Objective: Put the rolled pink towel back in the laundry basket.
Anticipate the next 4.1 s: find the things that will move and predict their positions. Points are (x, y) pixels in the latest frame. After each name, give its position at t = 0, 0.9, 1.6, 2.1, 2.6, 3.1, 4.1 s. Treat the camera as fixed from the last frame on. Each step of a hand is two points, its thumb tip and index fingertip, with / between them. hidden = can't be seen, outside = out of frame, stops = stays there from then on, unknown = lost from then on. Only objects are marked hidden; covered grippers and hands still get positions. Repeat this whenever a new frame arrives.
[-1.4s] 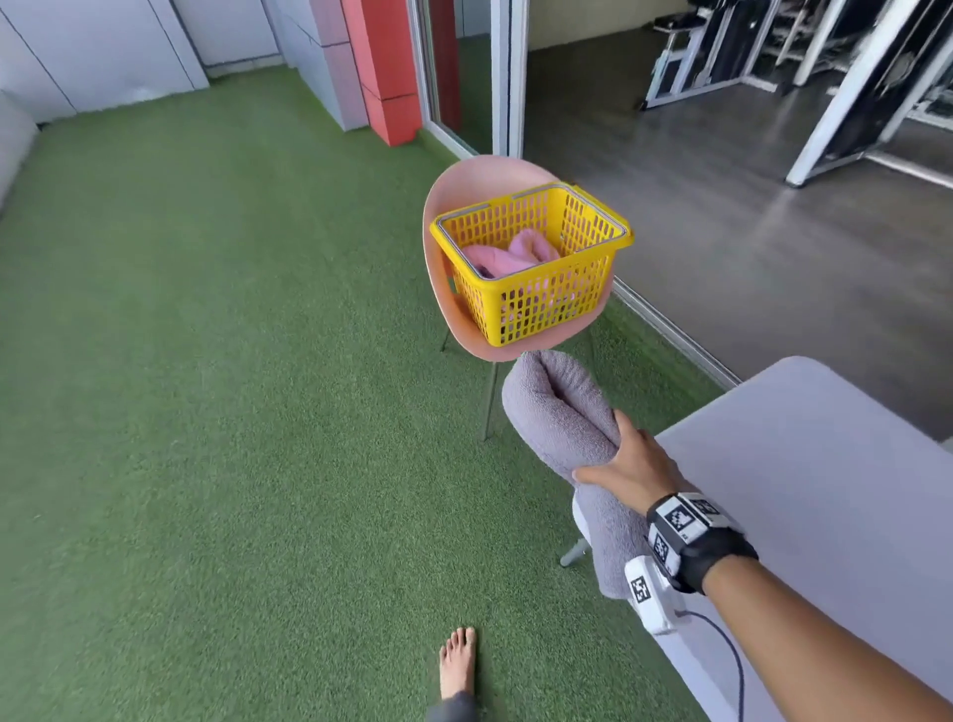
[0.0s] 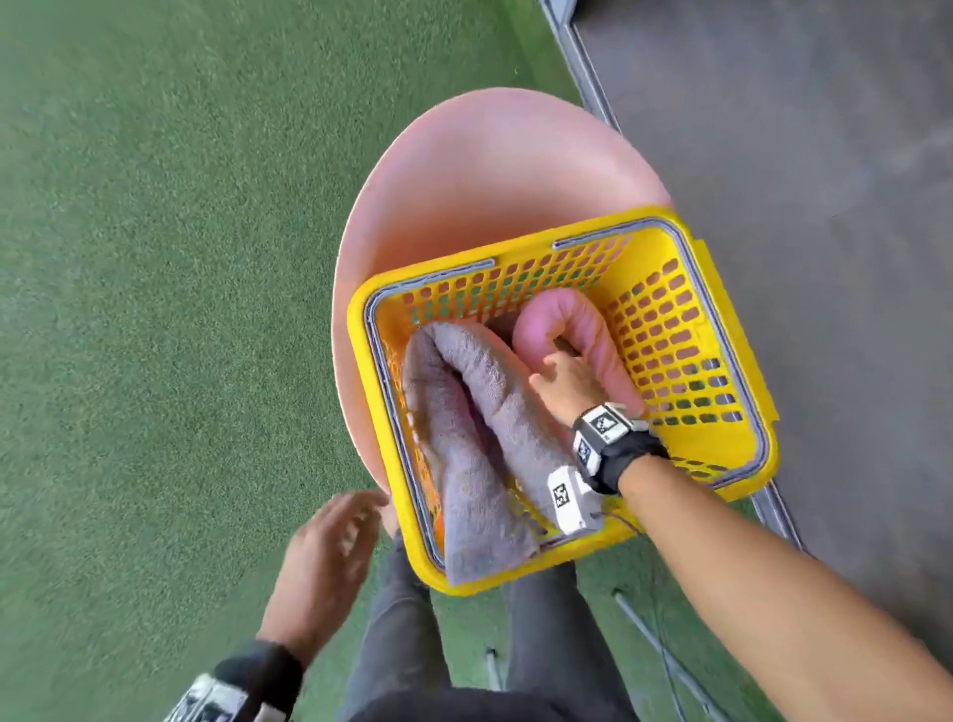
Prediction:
rolled grey towel: (469, 439) (469, 439) (469, 439) (469, 439) (469, 439) (468, 417) (553, 332)
small rolled pink towel: (573, 339) (603, 346) (618, 343) (572, 362) (586, 362) (586, 362) hidden
large rolled pink towel: (496, 367) (496, 367) (496, 367) (496, 367) (496, 367) (496, 367) (478, 386)
rolled brown towel: hidden (527, 329) (516, 351) (509, 363) (517, 346) stops
left hand: (421, 484)/(435, 457) (587, 338)/(576, 342) (559, 388)/(545, 390) (568, 429)/(563, 407) (531, 340)/(530, 339) (479, 440)/(435, 442) (464, 405)/(425, 411)
right hand: (538, 373)/(550, 357) (591, 337)/(597, 341) (603, 357)/(648, 318) (553, 384)/(598, 332) (544, 349)/(548, 354) (482, 415)/(502, 371) (515, 385)/(525, 345)

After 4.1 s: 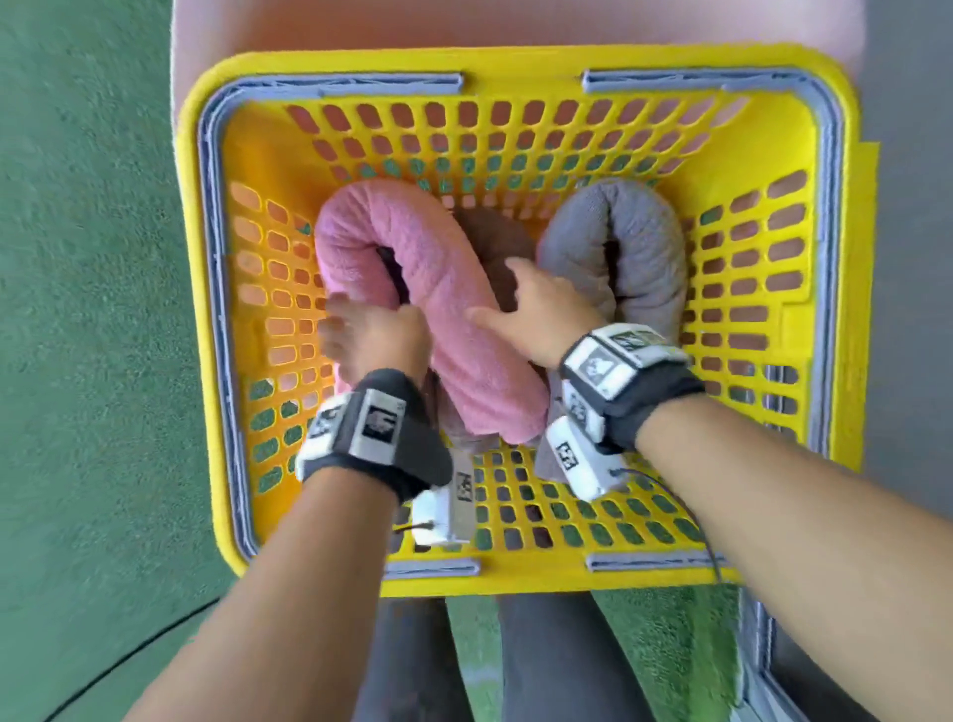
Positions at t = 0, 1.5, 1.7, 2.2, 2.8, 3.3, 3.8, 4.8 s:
large rolled pink towel: (424, 298) (645, 299) (645, 299) (645, 299) (645, 299) (645, 299) (645, 299) (584, 311)
rolled taupe towel: hidden (420, 291) (427, 299) (476, 296) (435, 305) (425, 296) (437, 304) (408, 301)
left hand: (388, 318)/(336, 309) (408, 317)/(368, 303) (405, 322)/(365, 301) (473, 308)/(430, 277) (405, 333)/(354, 308) (471, 273)/(467, 301) (491, 321)/(479, 328) (525, 365)/(495, 324)
right hand: (468, 313)/(511, 258) (420, 325)/(476, 293) (446, 322)/(484, 298) (456, 323)/(492, 328) (466, 326)/(494, 301) (473, 317)/(502, 293) (487, 330)/(512, 297) (613, 357)/(647, 361)

